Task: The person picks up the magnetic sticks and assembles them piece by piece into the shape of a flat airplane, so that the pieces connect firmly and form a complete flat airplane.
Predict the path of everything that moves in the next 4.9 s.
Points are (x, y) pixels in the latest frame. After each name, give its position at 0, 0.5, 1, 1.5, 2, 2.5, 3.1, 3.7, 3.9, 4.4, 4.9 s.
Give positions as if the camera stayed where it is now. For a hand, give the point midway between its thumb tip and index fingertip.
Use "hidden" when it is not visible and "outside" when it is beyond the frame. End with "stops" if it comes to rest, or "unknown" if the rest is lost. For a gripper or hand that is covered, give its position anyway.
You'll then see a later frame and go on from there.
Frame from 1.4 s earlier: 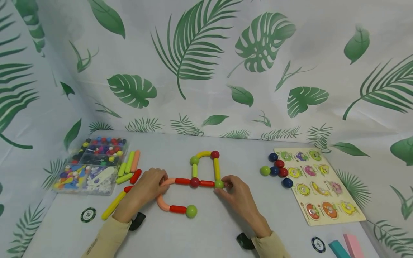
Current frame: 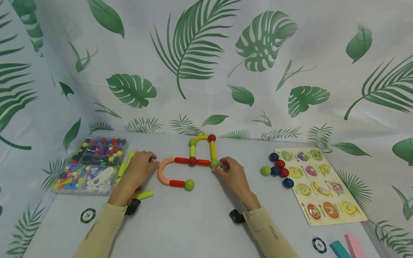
short red magnetic stick: (135, 176) (135, 176) (136, 175) (138, 176) (161, 173) (200, 192) (201, 201) (201, 202) (200, 202) (197, 200) (190, 195)
left hand: (165, 161) (141, 177) (142, 180) (144, 181) (168, 176) (203, 192) (205, 198) (191, 183) (192, 183) stops
right hand: (223, 166) (229, 170) (231, 171) (232, 172) (232, 172) (233, 172) (229, 174) (213, 190) (209, 198) (204, 202) (198, 198)

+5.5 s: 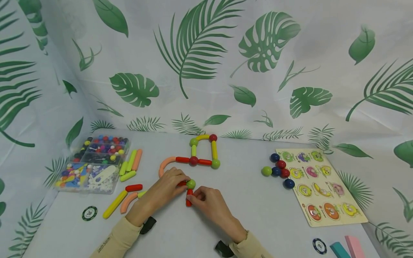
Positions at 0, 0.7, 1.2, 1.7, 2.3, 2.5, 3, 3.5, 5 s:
dark blue magnetic ball: (289, 183) (289, 183) (289, 183) (288, 184) (281, 184) (271, 185) (233, 188) (203, 200) (188, 211)
left hand: (196, 184) (195, 184) (193, 184) (193, 184) (193, 184) (193, 185) (195, 188) (198, 196) (168, 189)
right hand: (198, 197) (226, 180) (267, 171) (298, 179) (287, 183) (277, 183) (239, 187) (209, 199) (206, 205)

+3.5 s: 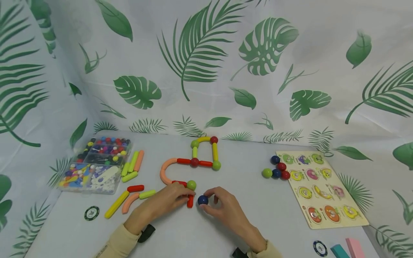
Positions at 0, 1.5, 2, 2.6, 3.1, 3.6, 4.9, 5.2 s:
dark blue magnetic ball: (203, 201) (189, 212) stops
curved peach magnetic stick: (129, 201) (129, 201) (129, 201) (129, 201) (129, 201) (129, 201) (135, 196) (166, 194)
left hand: (199, 197) (170, 189) (144, 199) (130, 199) (125, 199) (129, 200) (145, 199) (173, 197)

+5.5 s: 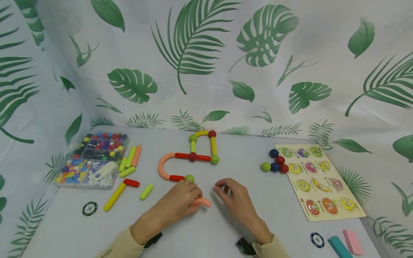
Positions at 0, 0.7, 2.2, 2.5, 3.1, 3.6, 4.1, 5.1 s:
curved peach magnetic stick: (201, 201) (208, 208) (203, 211) stops
light green magnetic ball: (265, 167) (265, 167) (265, 167) (265, 167) (265, 167) (265, 167) (262, 168) (219, 197)
left hand: (207, 203) (208, 206) (196, 208) (196, 208) (196, 209) (196, 208) (198, 209) (208, 214)
right hand: (222, 187) (222, 190) (211, 213) (208, 215) (231, 187) (273, 164) (269, 168) (226, 196)

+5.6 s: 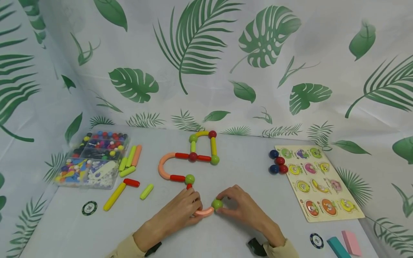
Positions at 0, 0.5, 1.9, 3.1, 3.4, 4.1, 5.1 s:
long yellow magnetic stick: (115, 196) (115, 196) (119, 193) (212, 184) (215, 189) (207, 189) (213, 183)
left hand: (209, 214) (209, 215) (129, 194) (217, 185) (219, 189) (206, 195) (218, 207)
right hand: (224, 204) (222, 206) (225, 203) (227, 201) (228, 200) (223, 190) (222, 187)

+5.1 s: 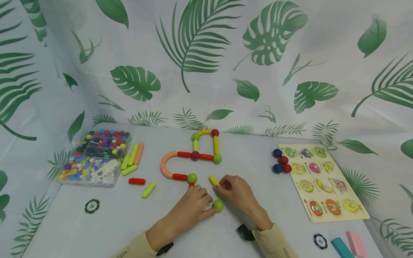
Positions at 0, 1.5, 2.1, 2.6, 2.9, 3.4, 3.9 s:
long yellow magnetic stick: (216, 183) (219, 190) stops
dark blue magnetic ball: (277, 168) (277, 168) (277, 168) (277, 168) (275, 168) (263, 169) (240, 170)
left hand: (220, 207) (223, 210) (221, 206) (219, 204) (219, 203) (219, 200) (223, 199)
right hand: (224, 187) (230, 187) (277, 167) (284, 168) (281, 167) (269, 169) (247, 170)

